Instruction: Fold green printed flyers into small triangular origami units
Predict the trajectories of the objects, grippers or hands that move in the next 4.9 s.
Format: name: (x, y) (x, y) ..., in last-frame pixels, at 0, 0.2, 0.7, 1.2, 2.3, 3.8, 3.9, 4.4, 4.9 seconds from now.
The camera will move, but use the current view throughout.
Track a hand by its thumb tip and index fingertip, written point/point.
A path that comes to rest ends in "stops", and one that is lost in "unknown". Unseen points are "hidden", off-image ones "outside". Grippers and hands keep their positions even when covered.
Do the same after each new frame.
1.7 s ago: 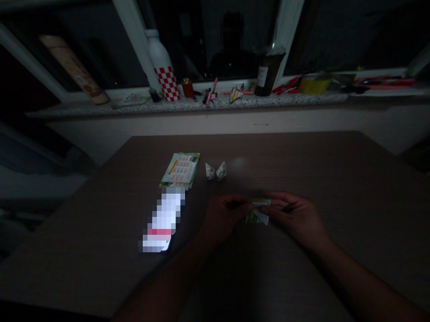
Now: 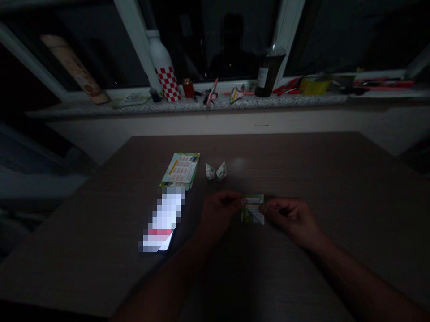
folded green printed flyer: (253, 209) (250, 207) (249, 205) (250, 200) (257, 210) hidden hidden (256, 208) (259, 209)
left hand: (247, 201)/(244, 199) (246, 199)/(243, 198) (243, 197)/(240, 195) (241, 194)/(237, 193) (256, 211)/(253, 218) (255, 215)/(253, 216) (254, 215)/(252, 217) (235, 200)/(234, 201) (255, 214)/(257, 214)
right hand: (260, 208)/(261, 217) (259, 208)/(260, 218) (257, 211)/(258, 219) (260, 205)/(260, 214) (262, 209)/(263, 208) (263, 220)/(258, 219) (262, 222)/(257, 220) (275, 214)/(270, 215) (265, 213)/(263, 212)

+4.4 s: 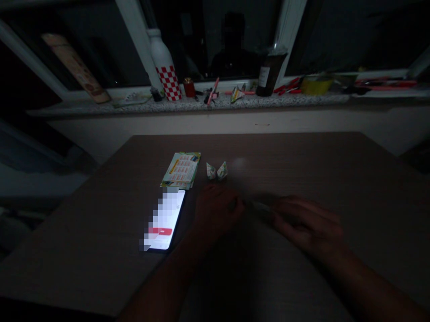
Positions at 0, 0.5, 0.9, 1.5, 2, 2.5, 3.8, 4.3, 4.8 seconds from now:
folded green printed flyer: (258, 207) (261, 208) (263, 207) (263, 206) (257, 203) (268, 208) (259, 195) (259, 196) (266, 198)
left hand: (236, 198)/(236, 200) (257, 213)/(259, 213) (256, 214)/(259, 211) (256, 211)/(260, 210) (248, 201)/(250, 200) (257, 213)/(257, 215) (255, 205)/(256, 209) (256, 209)/(258, 216) (257, 214)/(257, 216)
right hand: (277, 214)/(272, 214) (267, 212)/(265, 211) (271, 205)/(272, 208) (267, 205)/(269, 209) (263, 205)/(262, 202) (263, 210)/(264, 210) (265, 201)/(268, 192) (275, 194)/(277, 183) (265, 199)/(267, 190)

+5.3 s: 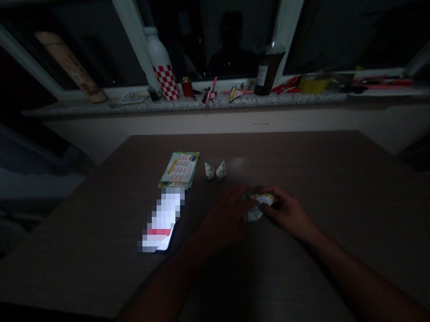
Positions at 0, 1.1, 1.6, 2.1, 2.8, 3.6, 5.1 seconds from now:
left hand: (242, 217)/(257, 201) (247, 215)/(247, 216) (245, 211)/(242, 208) stops
right hand: (262, 205)/(258, 196) (257, 219)/(252, 213) (255, 218)/(253, 212) (257, 210)/(253, 198) (259, 205)/(250, 196) (256, 213)/(248, 209) (254, 219)/(248, 209)

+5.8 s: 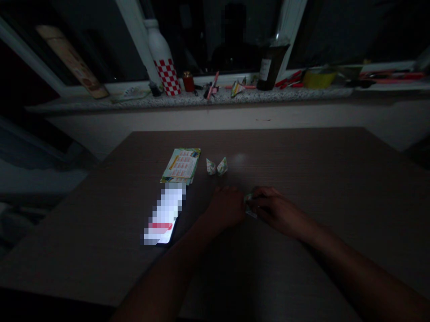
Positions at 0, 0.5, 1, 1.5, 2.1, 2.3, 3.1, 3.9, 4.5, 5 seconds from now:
folded green printed flyer: (250, 206) (251, 204) (250, 204) (251, 203) (250, 204) (250, 205) (249, 207) (256, 203) (256, 198) (256, 194)
left hand: (245, 203)/(240, 204) (244, 203)/(241, 204) (244, 203)/(240, 204) (244, 203)/(241, 204) (249, 211)/(241, 204) (246, 209)/(238, 205) (239, 211)/(245, 204) (251, 205)/(252, 205) (253, 204)/(252, 206) (232, 189)/(231, 190)
right hand: (254, 210)/(246, 208) (252, 212)/(244, 206) (254, 214)/(244, 206) (251, 210)/(245, 205) (255, 214)/(245, 206) (255, 214)/(245, 206) (257, 218)/(246, 205) (263, 208)/(260, 208) (262, 212)/(262, 213) (273, 205)/(272, 209)

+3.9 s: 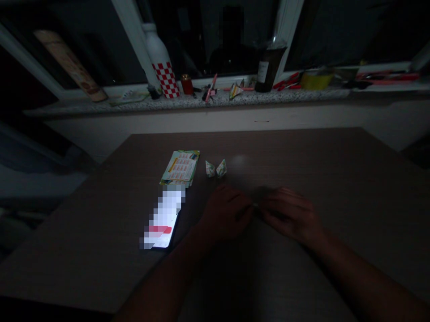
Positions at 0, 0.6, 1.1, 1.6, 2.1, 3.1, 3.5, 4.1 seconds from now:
folded green printed flyer: (255, 206) (256, 201) (256, 197) (260, 204) (258, 201) (246, 216) stops
left hand: (251, 208)/(251, 208) (253, 207)/(252, 209) (231, 192)/(231, 193) (256, 207)/(256, 206) (250, 202)/(253, 200) (245, 224)/(249, 210) (239, 223)/(244, 210) (240, 223)/(245, 212)
right hand: (263, 211)/(260, 211) (262, 215)/(261, 216) (273, 209)/(271, 213) (267, 206)/(265, 206) (271, 199)/(272, 201) (253, 228)/(244, 214) (254, 228)/(244, 214) (250, 228)/(242, 216)

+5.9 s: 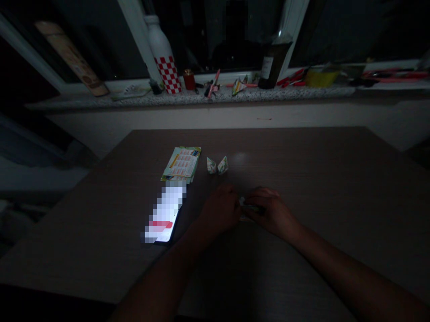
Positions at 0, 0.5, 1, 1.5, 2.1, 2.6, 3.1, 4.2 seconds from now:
folded green printed flyer: (245, 209) (246, 212) (249, 211) (242, 211) (243, 212) (257, 200) (264, 196) (262, 202)
left hand: (240, 206)/(238, 207) (239, 207)/(236, 207) (250, 212)/(237, 205) (226, 211)/(221, 211) (227, 209)/(226, 205) (245, 199)/(238, 192) (251, 196)/(250, 196) (253, 200)/(240, 219)
right hand: (245, 211)/(243, 206) (251, 211)/(245, 204) (257, 211)/(246, 204) (257, 212)/(246, 204) (246, 210)/(243, 199) (257, 199)/(259, 186) (263, 194)/(269, 183) (261, 203)/(264, 188)

